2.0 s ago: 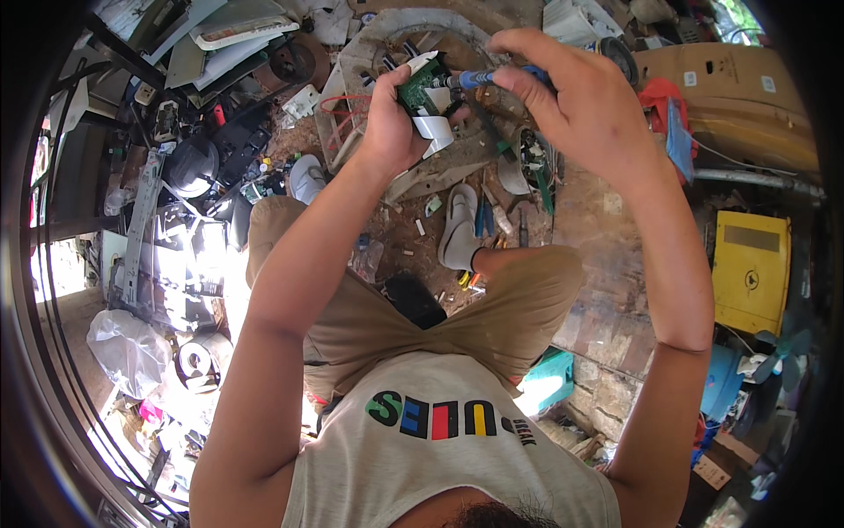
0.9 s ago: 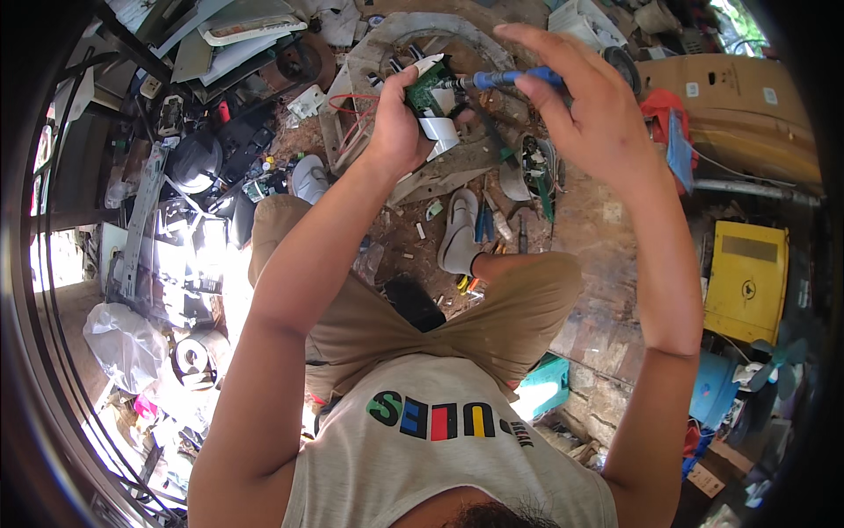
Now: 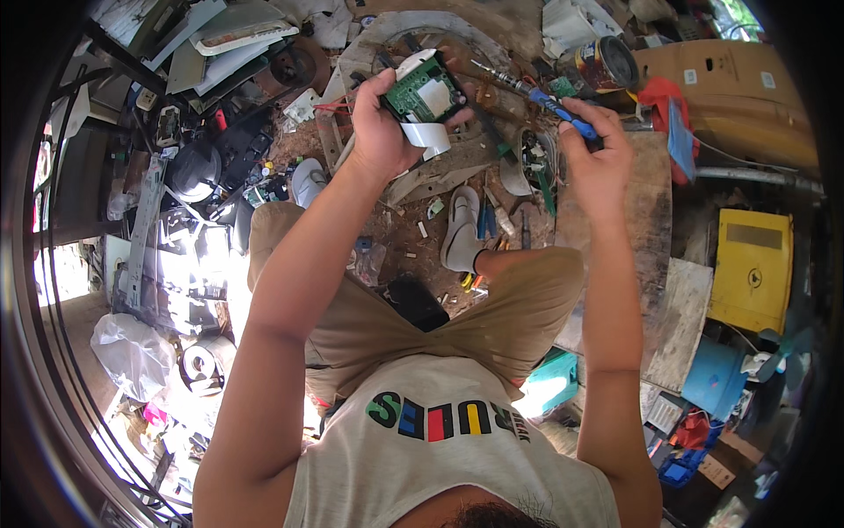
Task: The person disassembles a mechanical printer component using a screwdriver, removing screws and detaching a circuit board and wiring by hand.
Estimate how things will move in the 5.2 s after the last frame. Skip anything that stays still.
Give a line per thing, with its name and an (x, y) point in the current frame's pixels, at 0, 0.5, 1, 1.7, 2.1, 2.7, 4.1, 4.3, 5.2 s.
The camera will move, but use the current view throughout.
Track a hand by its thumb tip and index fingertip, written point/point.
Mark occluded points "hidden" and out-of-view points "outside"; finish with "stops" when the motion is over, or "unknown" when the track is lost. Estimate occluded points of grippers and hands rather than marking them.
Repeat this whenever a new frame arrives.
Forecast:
printer component with green circuit board: (422, 92) (438, 102) (446, 106) (469, 123) (478, 125) (463, 113) (477, 134) (484, 138) (473, 135)
blue-handled screwdriver: (542, 99) (528, 118) (567, 128) (520, 111) (507, 116) (545, 116) (549, 117) (525, 102) (511, 85)
left hand: (387, 67)/(445, 54) (408, 72)/(464, 66) (433, 97)/(472, 84) (468, 152)/(473, 73) (464, 136)/(475, 79) (479, 144)/(464, 69) (455, 132)/(475, 87) (461, 136)/(483, 94) (487, 171)/(488, 98)
right hand: (564, 124)/(565, 101) (545, 139)/(545, 125) (560, 144)/(548, 119) (482, 144)/(489, 126) (475, 146)/(482, 144) (507, 142)/(513, 143) (511, 130)/(514, 124) (491, 126)/(496, 120) (486, 113)/(489, 118)

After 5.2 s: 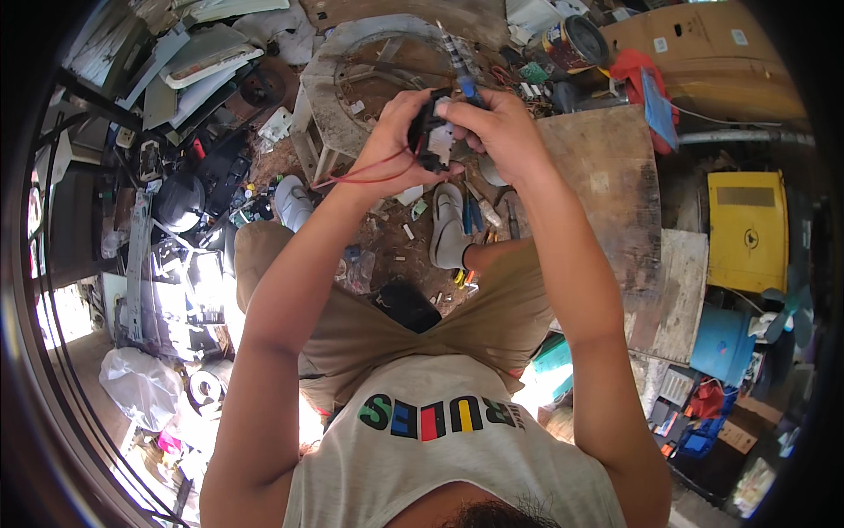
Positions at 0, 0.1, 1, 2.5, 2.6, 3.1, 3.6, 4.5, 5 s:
printer component with green circuit board: (434, 133) (430, 130) (354, 108) (392, 129) (395, 120) (389, 132) (371, 139) (384, 125) (365, 140)
blue-handled screwdriver: (464, 78) (467, 72) (600, 221) (475, 298) hidden hidden hidden hidden hidden
screwdriver with yellow-striped black handle: hidden hidden hidden hidden hidden (518, 240) (469, 216) (467, 260) (464, 296)
long black screwdriver with yellow collar: hidden hidden hidden hidden hidden hidden hidden (437, 274) (465, 253)
left hand: (454, 167)/(445, 94) (454, 170)/(443, 94) (389, 131)/(376, 120) (416, 151)/(390, 113) (423, 150)/(390, 102) (430, 153)/(384, 100) (412, 159)/(361, 113) (419, 148)/(369, 99) (414, 146)/(331, 106)
right hand: (442, 110)/(447, 113) (445, 108)/(453, 111) (591, 225)/(587, 217) (466, 308)/(466, 308) (493, 306)/(490, 304) (549, 193)/(540, 188) (480, 182)/(465, 186) (430, 275)/(427, 261) (474, 276)/(469, 235)

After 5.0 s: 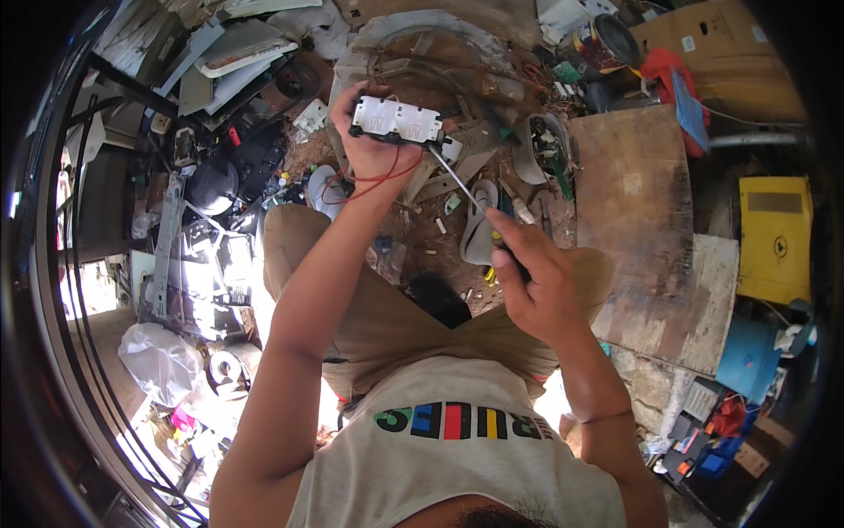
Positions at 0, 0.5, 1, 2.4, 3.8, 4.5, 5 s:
long black screwdriver with yellow collar: (493, 231) (472, 217) (471, 210) (463, 197) (426, 206) (438, 212) (436, 213)
left hand: (445, 129)/(364, 87) (448, 129)/(368, 85) (442, 127)/(368, 85) (426, 123)/(376, 91) (400, 110)/(363, 87) (424, 120)/(362, 86) (429, 124)/(358, 85)
right hand: (501, 256)/(497, 212) (483, 243)/(472, 198) (476, 230)/(463, 187) (467, 222)/(455, 179) (435, 233)/(425, 191) (447, 234)/(435, 191) (446, 236)/(434, 193)

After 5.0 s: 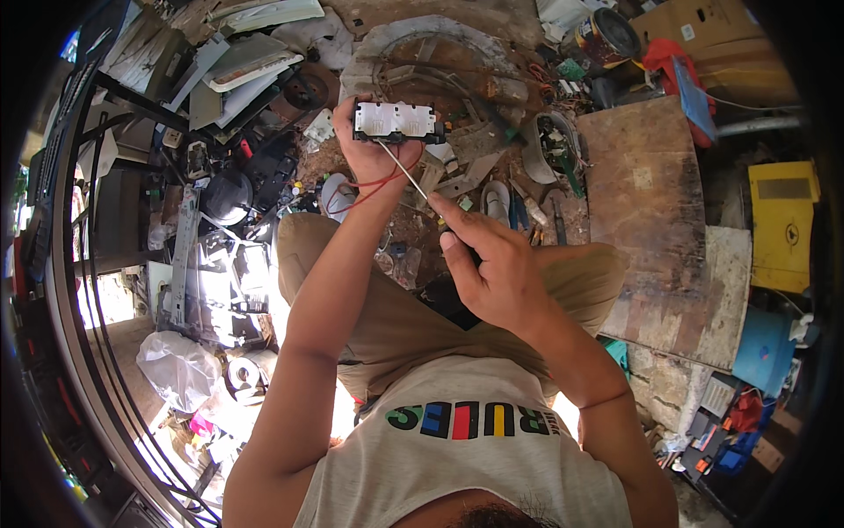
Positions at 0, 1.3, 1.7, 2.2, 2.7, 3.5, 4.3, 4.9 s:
long black screwdriver with yellow collar: (439, 215) (440, 215) (428, 210) (398, 209) (404, 199) (443, 154) (483, 110) (451, 200)
left hand: (430, 129)/(359, 96) (419, 129)/(362, 97) (414, 123)/(357, 97) (406, 119)/(347, 95) (397, 110)/(347, 92) (403, 115)/(353, 90) (420, 132)/(371, 96) (407, 127)/(358, 97)
right hand: (450, 237)/(436, 196) (452, 236)/(438, 196) (437, 233)/(426, 191) (399, 228)/(398, 180) (409, 217)/(399, 170) (454, 167)/(432, 139) (480, 139)/(477, 101) (451, 218)/(451, 168)

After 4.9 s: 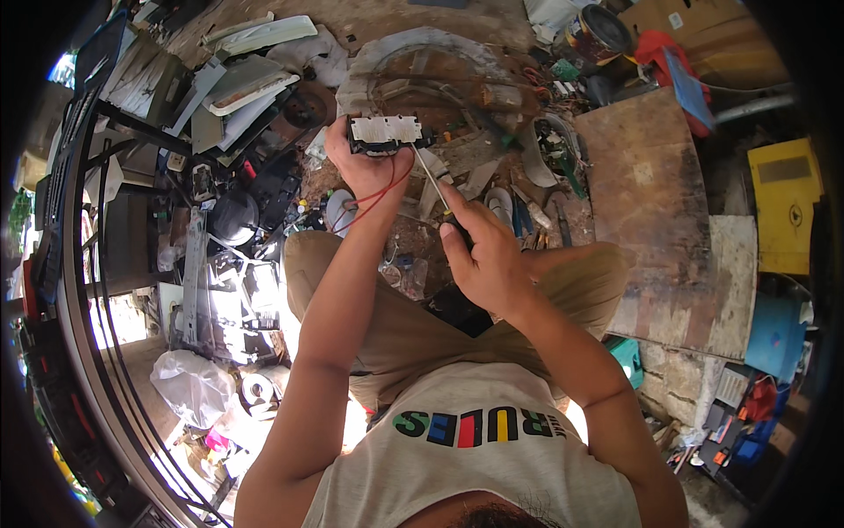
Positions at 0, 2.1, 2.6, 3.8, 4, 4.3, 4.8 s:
printer component with green circuit board: (386, 133) (417, 121) (425, 138) (388, 124) (392, 126) (389, 126) (371, 123)
long black screwdriver with yellow collar: (447, 213) (465, 97) (466, 75) (440, 167) (417, 210) (460, 186) (449, 221)
left hand: (402, 142)/(353, 116) (443, 160)/(414, 104) (389, 127)/(441, 118) (361, 127)/(405, 99) (347, 133)/(400, 94) (325, 124)/(399, 83) (304, 120)/(391, 79)
right hand: (448, 230)/(446, 181) (448, 116)/(441, 106) (447, 85)/(443, 72) (406, 192)/(427, 161) (395, 224)/(407, 188) (443, 202)/(443, 191) (453, 228)/(442, 202)

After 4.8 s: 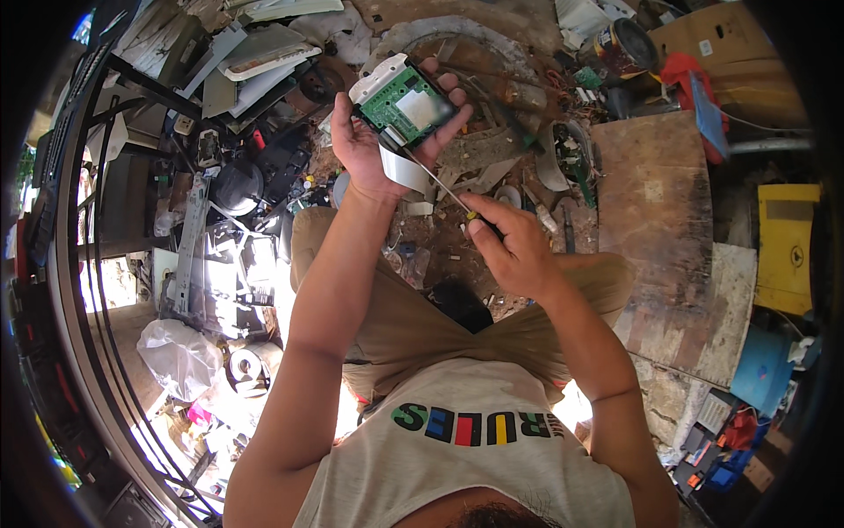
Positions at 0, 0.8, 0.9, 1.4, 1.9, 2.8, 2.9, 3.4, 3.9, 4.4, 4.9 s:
printer component with green circuit board: (404, 104) (388, 108) (387, 103) (392, 108) (393, 112) (389, 111) (388, 111) (375, 103) (378, 111) (377, 108) (413, 120)
long black screwdriver with yellow collar: (471, 215) (441, 177) (440, 174) (459, 171) (447, 161) (430, 189) (431, 188) (463, 145) (474, 182) (389, 217) (498, 85)
left hand: (333, 91)/(429, 62) (338, 106)/(394, 77) (337, 108)/(387, 77) (367, 106)/(402, 80) (366, 107)/(403, 88) (350, 107)/(392, 82) (352, 107)/(391, 81) (403, 124)/(422, 101) (298, 123)/(409, 71) (301, 134)/(409, 56) (318, 124)/(438, 81)
right hand: (475, 223)/(465, 195) (438, 186)/(442, 173) (434, 184)/(438, 170) (452, 183)/(455, 160) (457, 178)/(465, 164) (421, 199)/(429, 182) (423, 198)/(431, 181) (479, 164)/(481, 142) (440, 193)/(438, 157) (377, 228)/(371, 153) (458, 99)/(466, 72)

